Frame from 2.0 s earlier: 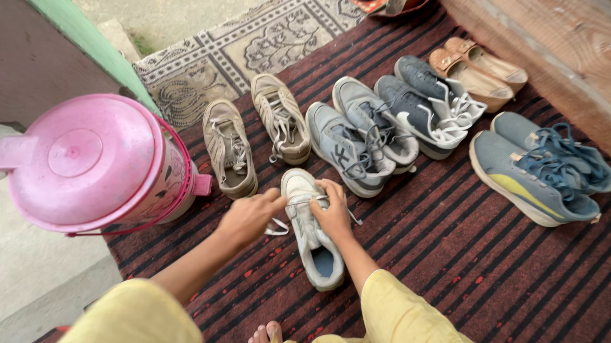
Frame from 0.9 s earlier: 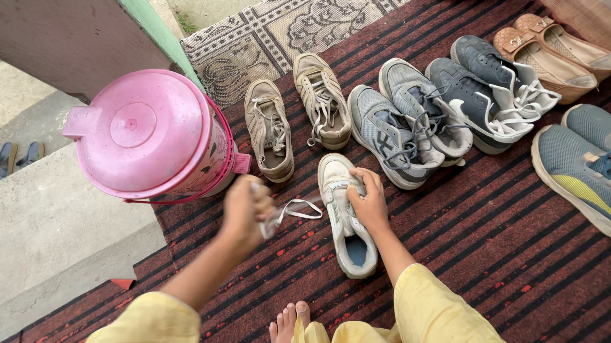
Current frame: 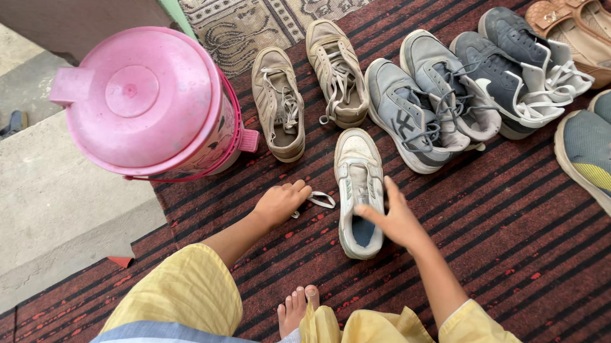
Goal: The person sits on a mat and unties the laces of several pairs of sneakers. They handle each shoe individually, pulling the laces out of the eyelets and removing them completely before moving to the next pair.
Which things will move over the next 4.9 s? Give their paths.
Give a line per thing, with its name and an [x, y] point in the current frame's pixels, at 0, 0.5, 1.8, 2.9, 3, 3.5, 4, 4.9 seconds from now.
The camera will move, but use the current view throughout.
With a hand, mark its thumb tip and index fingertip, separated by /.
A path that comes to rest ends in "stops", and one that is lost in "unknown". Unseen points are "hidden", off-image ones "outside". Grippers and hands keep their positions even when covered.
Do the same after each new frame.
white sneaker: [359, 192] [357, 192] outside [395, 12] stops
white shoelace: [316, 199] [339, 162] outside [461, 12] [461, 12] [461, 12] [461, 12] hidden
dark grey Nike sneaker: [531, 50] [531, 50] [531, 50] [531, 50] [531, 50] [530, 49] outside [486, 186]
dark grey Nike sneaker: [499, 84] [499, 84] [499, 84] [499, 84] [499, 84] [497, 79] [576, 92] [427, 187]
white shoelace: [570, 79] [570, 79] [570, 79] [570, 79] [570, 79] [569, 69] outside [518, 214]
left hand: [298, 198]/[301, 193] [340, 170]/[341, 172] [340, 120]/[340, 96] [348, 136]/[350, 110] [361, 124]/[363, 91] [484, 160]/[486, 114] [461, 121]/[461, 118] [423, 217]/[395, 176]
right hand: [360, 206]/[389, 177] [366, 214]/[383, 176] outside [513, 104]/[515, 87] [534, 109]/[541, 90] [522, 130]/[528, 106] [574, 134]/[590, 100] [451, 261]/[458, 248]

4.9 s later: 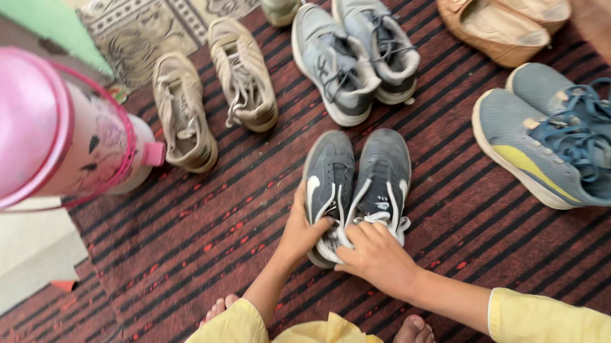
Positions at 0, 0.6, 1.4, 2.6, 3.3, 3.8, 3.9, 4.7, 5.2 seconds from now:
dark grey Nike sneaker: [381, 186] [365, 197] [370, 190] [356, 200] [361, 202] [365, 192] [365, 192] [359, 198] [361, 195]
dark grey Nike sneaker: [327, 191] [277, 172] [269, 177] stops
white shoelace: [384, 221] [357, 237] [438, 205] [423, 164] [413, 168] [419, 170] [418, 169] [415, 163] [415, 159]
left hand: [329, 222]/[302, 180] [253, 197]/[253, 170] [375, 227]/[370, 225] [327, 221]/[330, 196] [353, 214]/[353, 190] [396, 219]/[392, 218] [389, 220]/[385, 221] [367, 237]/[358, 223] [350, 231]/[335, 221]
right hand: [339, 271]/[345, 256] [381, 234]/[394, 231] [522, 148]/[524, 168] [449, 172]/[451, 146] [456, 206]/[460, 207] [405, 210]/[403, 211] [413, 206]/[414, 196] [399, 194]/[403, 191] [391, 185]/[394, 183]

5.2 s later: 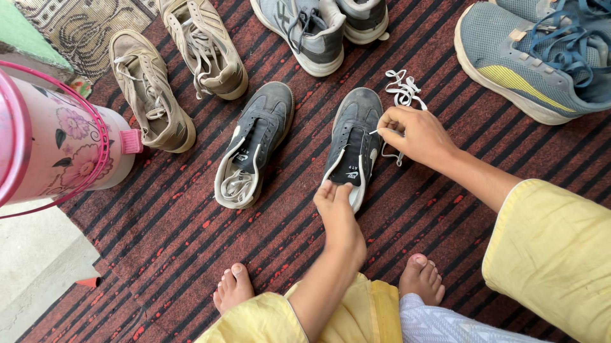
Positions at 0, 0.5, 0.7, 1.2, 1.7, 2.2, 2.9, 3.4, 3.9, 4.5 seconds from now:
dark grey Nike sneaker: [353, 148] [354, 138] [354, 137] [353, 140] [354, 140] [352, 150] [353, 165] [354, 159] stops
white shoelace: [403, 97] [407, 97] [408, 94] [407, 95] [409, 94] [407, 97] [403, 105] [399, 107] [409, 87] [368, 138]
left hand: [347, 185]/[332, 179] [368, 154]/[372, 146] [358, 150]/[363, 142] [363, 140]/[363, 143] [361, 148]/[360, 151] [357, 168]/[353, 171] [304, 164]/[308, 168] [310, 177]/[301, 173] [332, 147]/[317, 122] [325, 94]/[338, 89]
right hand: [382, 130]/[385, 127] [377, 132]/[380, 131] [376, 132]/[379, 129] [373, 134]/[377, 131] [375, 136]/[369, 130] [379, 144]/[364, 138] [379, 143]/[366, 132] [419, 90]/[420, 87] [425, 64]/[430, 69] [396, 164]/[392, 165]

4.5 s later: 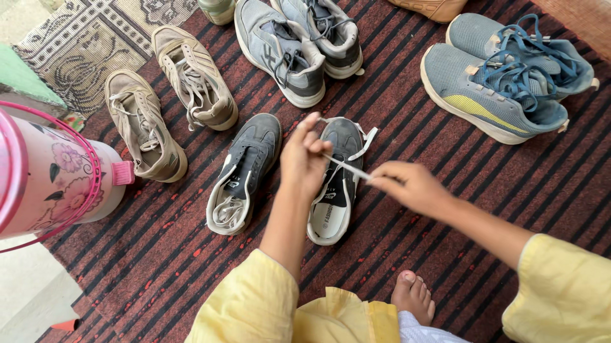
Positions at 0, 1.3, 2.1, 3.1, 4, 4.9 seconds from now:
dark grey Nike sneaker: [336, 181] [336, 181] [331, 169] [336, 168] [331, 172] [336, 164]
white shoelace: [347, 160] [355, 136] [361, 117] [364, 115] [368, 115] [380, 115]
left hand: [305, 121]/[317, 116] [361, 165]/[353, 135] [330, 163]/[342, 161] [335, 162]/[342, 166] [343, 169]/[344, 164] [341, 166]/[343, 162]
right hand: [375, 184]/[371, 185] [366, 152]/[356, 154] [339, 148]/[332, 143] [335, 148]/[339, 146] [312, 136]/[311, 122] [337, 142]/[343, 136]

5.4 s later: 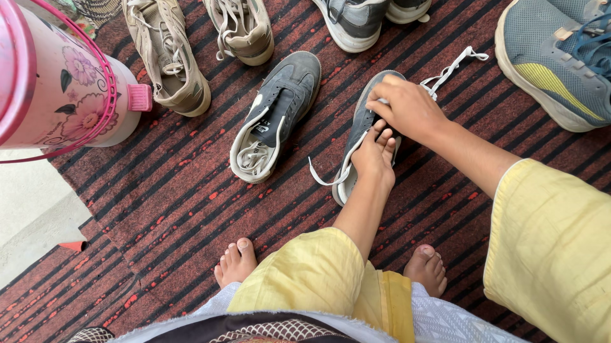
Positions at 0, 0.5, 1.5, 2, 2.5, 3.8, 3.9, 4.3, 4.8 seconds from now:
dark grey Nike sneaker: [367, 129] [367, 132] [365, 156] [367, 177] [343, 115] stops
white shoelace: [437, 80] [435, 85] [427, 110] [419, 114] [360, 95] [349, 85] [349, 85] [365, 96] [357, 99]
left hand: [373, 127]/[374, 122] [374, 112]/[378, 121] [382, 152]/[385, 164] [357, 173]/[335, 145] [320, 110]/[310, 95] [335, 125]/[317, 105] [336, 125]/[318, 105] [342, 121]/[353, 122] [342, 127]/[305, 101]
right hand: [370, 106]/[379, 103] [368, 109]/[375, 109] [375, 146]/[372, 156] [372, 152]/[374, 160] [399, 202]/[401, 198] [353, 124]/[359, 119] [349, 125]/[356, 122] [394, 101]/[386, 111] [391, 144]/[396, 161]

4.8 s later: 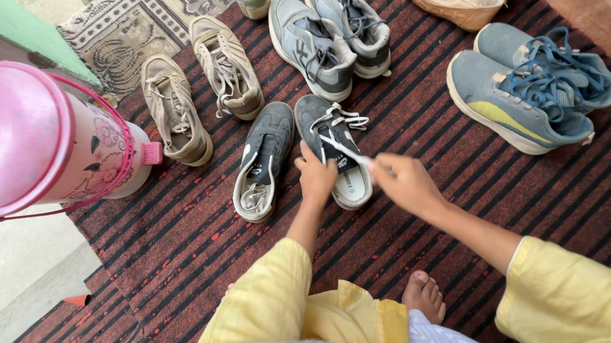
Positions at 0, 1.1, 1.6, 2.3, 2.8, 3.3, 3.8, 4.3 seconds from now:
dark grey Nike sneaker: [333, 151] [338, 154] [336, 166] [324, 146] stops
white shoelace: [342, 133] [342, 134] [329, 137] [343, 167] [353, 174] [348, 180] [351, 182] [350, 140]
left hand: [331, 161]/[298, 141] [355, 159]/[350, 155] [344, 176]/[307, 163] [330, 162]/[299, 138] [326, 164]/[307, 141] [354, 174]/[349, 156] [345, 163]/[346, 162] [336, 144]/[336, 134]
right hand: [373, 167]/[378, 182] [367, 130]/[375, 140] [331, 150]/[334, 150] [358, 171]/[366, 184] [371, 190]/[383, 207] [341, 189]/[357, 207] [357, 172]/[359, 194] [366, 149]/[369, 159]

